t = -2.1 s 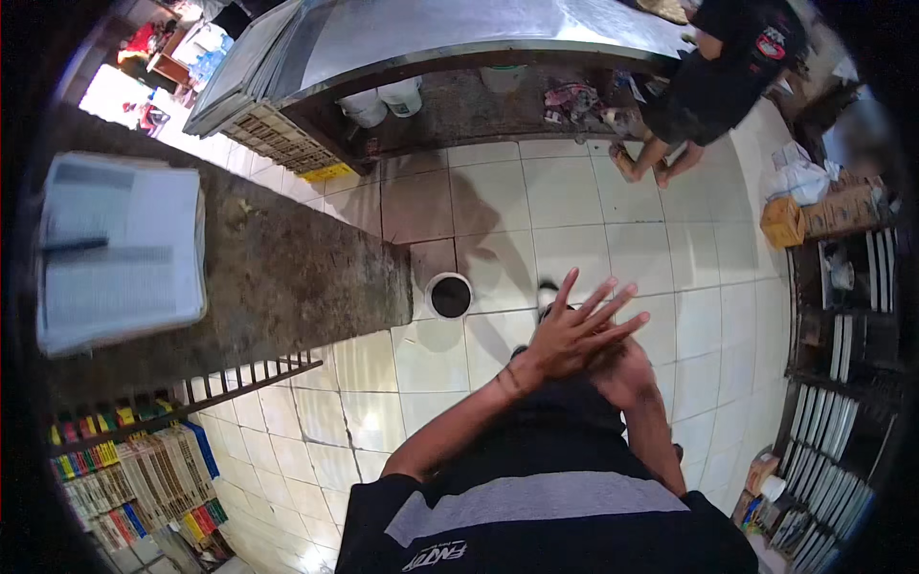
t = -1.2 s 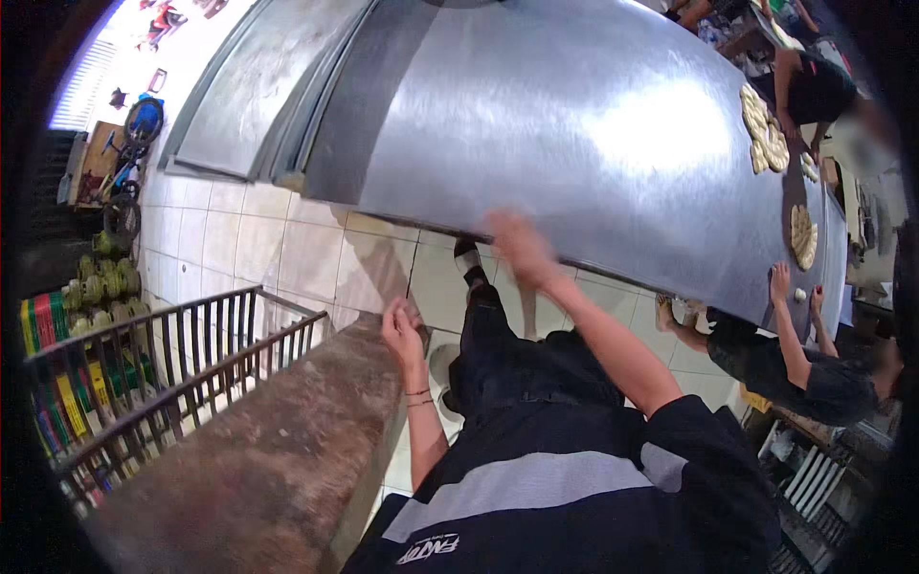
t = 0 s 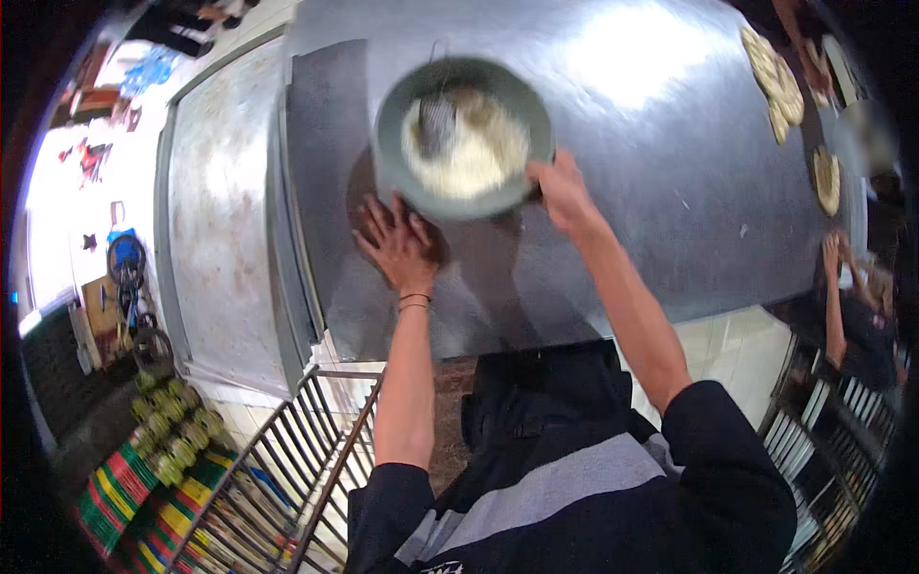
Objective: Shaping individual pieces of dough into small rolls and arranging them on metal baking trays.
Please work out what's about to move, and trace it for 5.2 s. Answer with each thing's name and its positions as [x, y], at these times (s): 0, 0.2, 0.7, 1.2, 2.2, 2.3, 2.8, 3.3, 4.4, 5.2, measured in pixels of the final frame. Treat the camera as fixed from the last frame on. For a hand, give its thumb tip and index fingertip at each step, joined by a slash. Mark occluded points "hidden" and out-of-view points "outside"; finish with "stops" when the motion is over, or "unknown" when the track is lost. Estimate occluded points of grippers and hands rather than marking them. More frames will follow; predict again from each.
green bowl of grated cheese: [464, 138] [585, 282] [712, 385] [571, 247] hidden hidden hidden hidden hidden hidden
metal baking tray: [223, 222] [223, 222] [223, 222] [223, 222] [223, 222] [223, 222] [223, 222] [197, 245] [194, 243] [179, 224]
left hand: [412, 219]/[393, 191] [413, 212]/[393, 184] [665, 260]/[680, 218] [583, 202]/[601, 154] [672, 322]/[693, 280] [679, 317]/[698, 275] [179, 368]/[174, 356] [224, 366]/[209, 364] [219, 364]/[211, 380] [494, 242]/[444, 204]
right hand: [527, 169]/[519, 150] [623, 306]/[620, 273] [695, 433]/[704, 412] [573, 284]/[575, 285] [639, 321]/[637, 315] [686, 340]/[687, 333] [370, 185]/[365, 160] [228, 215]/[249, 227] [238, 226]/[266, 199] [715, 144]/[713, 131]

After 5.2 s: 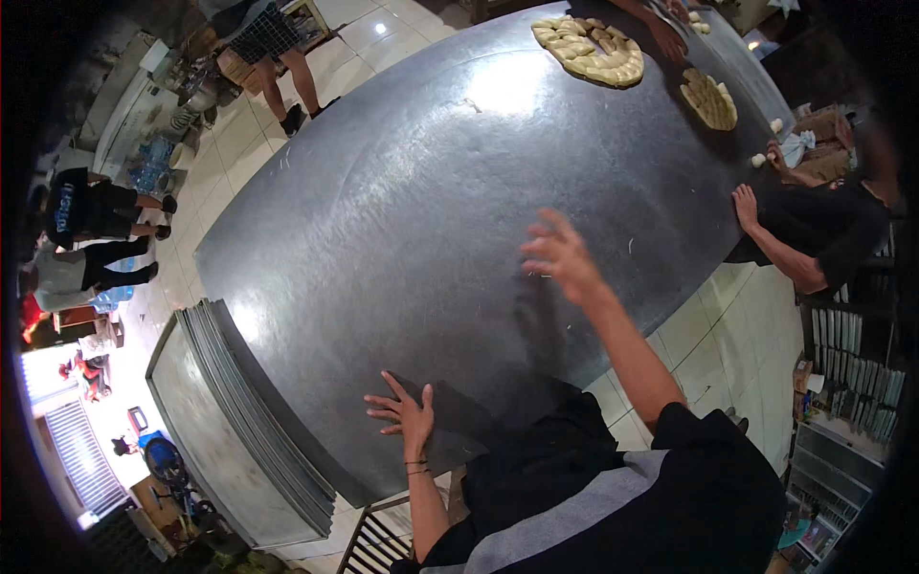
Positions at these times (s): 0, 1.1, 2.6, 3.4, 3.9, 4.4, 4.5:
slab of divided dough pieces: [574, 47] [496, 82] [337, 406] stops
small dough ball: hidden hidden [437, 403] [433, 428] [393, 389] [422, 422] [420, 425]
small dough ball: hidden hidden hidden [497, 378] [469, 330] [464, 386] [435, 414]
left hand: [428, 392]/[385, 380] [426, 382]/[382, 379] [421, 416]/[415, 397] [443, 408]/[437, 401] [423, 389]/[417, 381] [426, 438]/[407, 422] [421, 440]/[402, 424]
right hand: [539, 236]/[544, 210] [532, 72]/[509, 40] [442, 408]/[440, 400] [463, 386]/[455, 379] [452, 351]/[452, 338] [469, 394]/[445, 377] [441, 420]/[413, 398]

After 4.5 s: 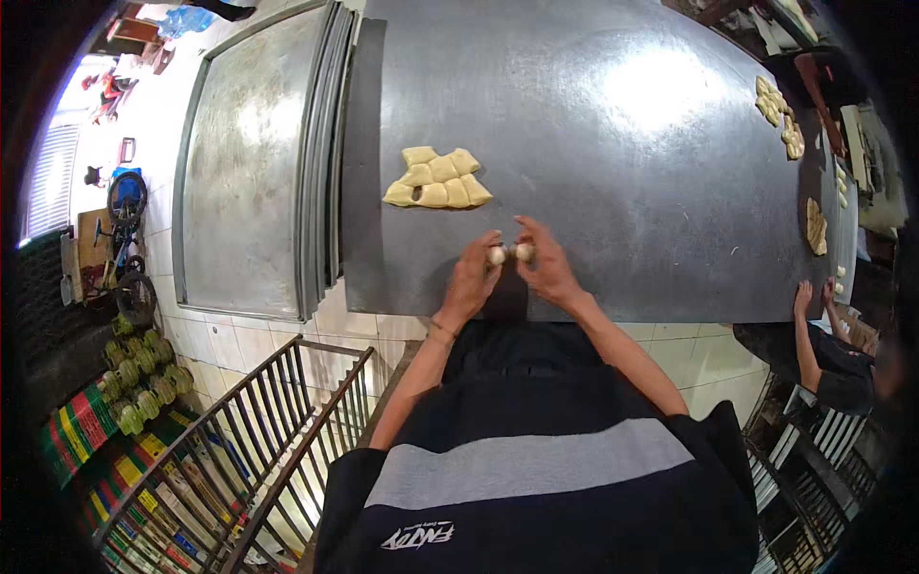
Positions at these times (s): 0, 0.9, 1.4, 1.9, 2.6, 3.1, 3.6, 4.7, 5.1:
small dough ball: [497, 255] [493, 255] [490, 255] [490, 255] [492, 252] [326, 276] [259, 290] stops
small dough ball: [524, 253] [517, 251] [514, 250] [514, 250] [509, 250] [346, 269] [272, 290] stops
small dough ball: hidden [504, 244] [421, 276] [396, 216] [481, 258] [306, 286] [248, 289] stops
small dough ball: hidden [520, 258] [616, 282] [631, 212] [523, 247] [372, 264] hidden [285, 290] [285, 290]
small dough ball: hidden hidden hidden hidden hidden hidden hidden [438, 230] [450, 204]
left hand: [497, 267]/[495, 236] [496, 246]/[501, 235] [433, 270]/[429, 260] [419, 216]/[410, 211] [487, 272]/[487, 240] [329, 294]/[308, 264] [259, 275]/[247, 250] [463, 244]/[454, 225] [473, 224]/[474, 210]
right hand: [528, 261]/[523, 220] [520, 249]/[517, 251] [596, 263]/[603, 255] [612, 209]/[619, 207] [528, 258]/[520, 230] [357, 285]/[337, 255] [377, 214]/[371, 194] [542, 227]/[551, 219] [561, 217]/[569, 213]

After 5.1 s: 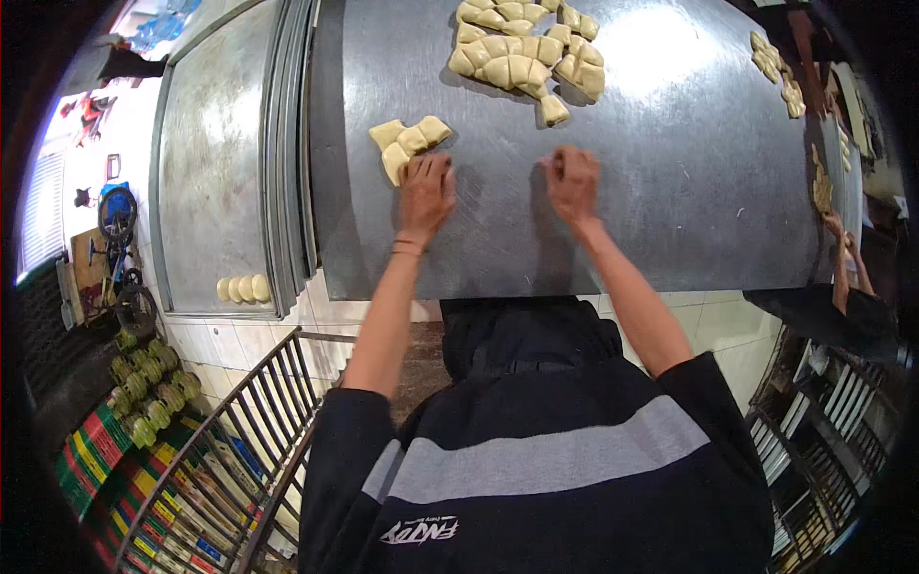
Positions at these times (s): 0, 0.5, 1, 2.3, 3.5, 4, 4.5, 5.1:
small dough ball: [428, 178] [484, 201] [455, 227] [445, 231] [312, 242] [228, 261] stops
small dough ball: [572, 172] [539, 203] [473, 230] [468, 227] [330, 240] [240, 259] stops
small dough ball: hidden hidden hidden [392, 227] [294, 252] [221, 266] stops
small dough ball: hidden hidden hidden [529, 204] [351, 233] [254, 256] stops
small dough ball: hidden hidden hidden hidden hidden hidden [382, 166] [384, 238]
small dough ball: hidden hidden hidden hidden hidden hidden [388, 190] [545, 226]
left hand: [452, 197]/[452, 182] [483, 202]/[486, 184] [440, 226]/[444, 194] [392, 221]/[383, 219] [304, 265]/[299, 231] [227, 266]/[210, 239] [251, 253]/[233, 221] [397, 227]/[381, 210]
right hand: [549, 182]/[558, 178] [536, 197]/[540, 182] [468, 230]/[442, 185] [525, 202]/[531, 196] [347, 250]/[331, 228] [328, 175]/[321, 142] [384, 178]/[387, 154] [523, 220]/[516, 206]

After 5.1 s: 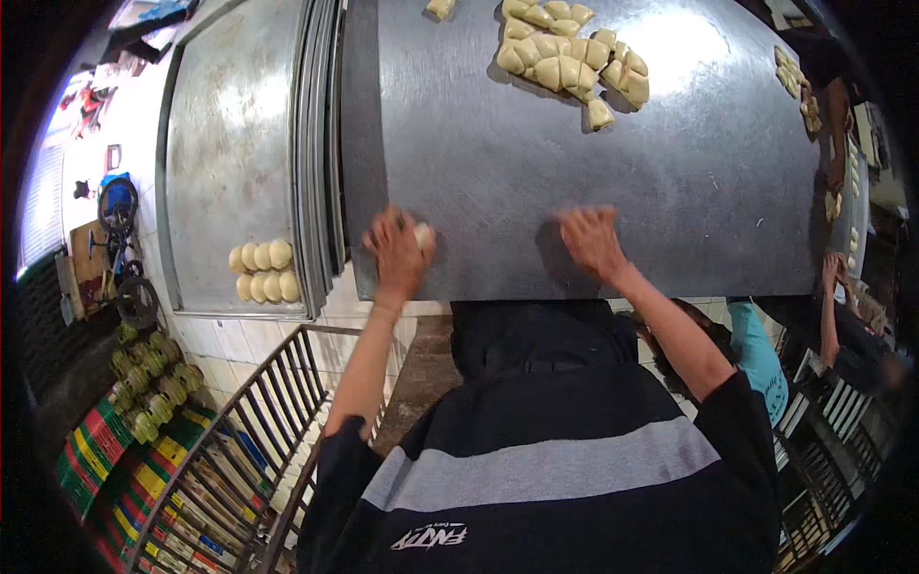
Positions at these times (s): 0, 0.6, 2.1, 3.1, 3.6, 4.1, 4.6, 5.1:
small dough ball: [421, 235] [427, 150] [446, 211] [446, 211] [446, 211] [435, 204] [246, 223] [246, 223]
small dough ball: [586, 230] [550, 163] [470, 206] [470, 206] [470, 206] [447, 199] [261, 220] [261, 220]
small dough ball: hidden hidden [565, 232] [385, 217] [416, 250] [419, 212] [234, 226] [234, 226]
small dough ball: hidden hidden [577, 231] [595, 166] [582, 207] [469, 197] [278, 216] [278, 216]
left hand: [434, 224]/[418, 206] [446, 158]/[440, 146] [532, 250]/[535, 228] [410, 229]/[396, 219] [429, 241]/[417, 225] [422, 218]/[420, 192] [238, 242]/[222, 208] [334, 255]/[338, 233]
right hand: [561, 222]/[556, 208] [535, 167]/[540, 151] [582, 222]/[580, 215] [586, 185]/[593, 185] [571, 202]/[574, 183] [453, 204]/[441, 180] [305, 211]/[286, 184] [569, 117]/[576, 108]

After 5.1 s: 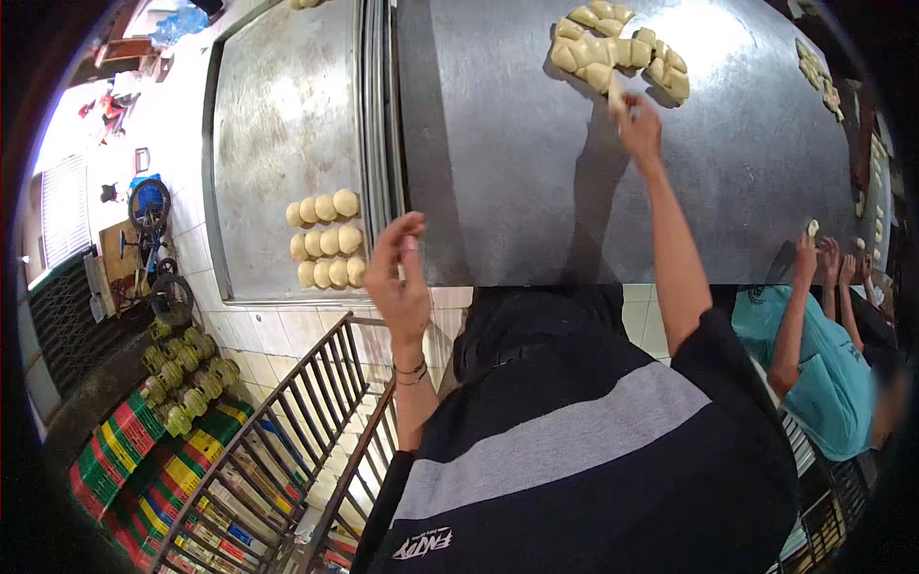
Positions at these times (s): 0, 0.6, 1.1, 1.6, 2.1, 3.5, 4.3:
small dough ball: [616, 98] [522, 258] [491, 216] [474, 139] [537, 190] [549, 191] [549, 191]
small dough ball: hidden [667, 244] [669, 192] [657, 141] [591, 191] [572, 193] [572, 193]
small dough ball: hidden hidden hidden hidden hidden [474, 206] [504, 206]
small dough ball: hidden hidden hidden hidden hidden [635, 176] [623, 209]
left hand: [410, 239]/[413, 217] [521, 238]/[508, 227] [512, 206]/[508, 190] [503, 148]/[492, 135] [529, 208]/[524, 164] [491, 209]/[479, 197] [512, 215]/[508, 190]
right hand: [616, 111]/[621, 103] [649, 231]/[647, 213] [632, 184]/[638, 174] [631, 141]/[641, 132] [594, 201]/[596, 169] [618, 178]/[626, 169] [621, 213]/[625, 194]

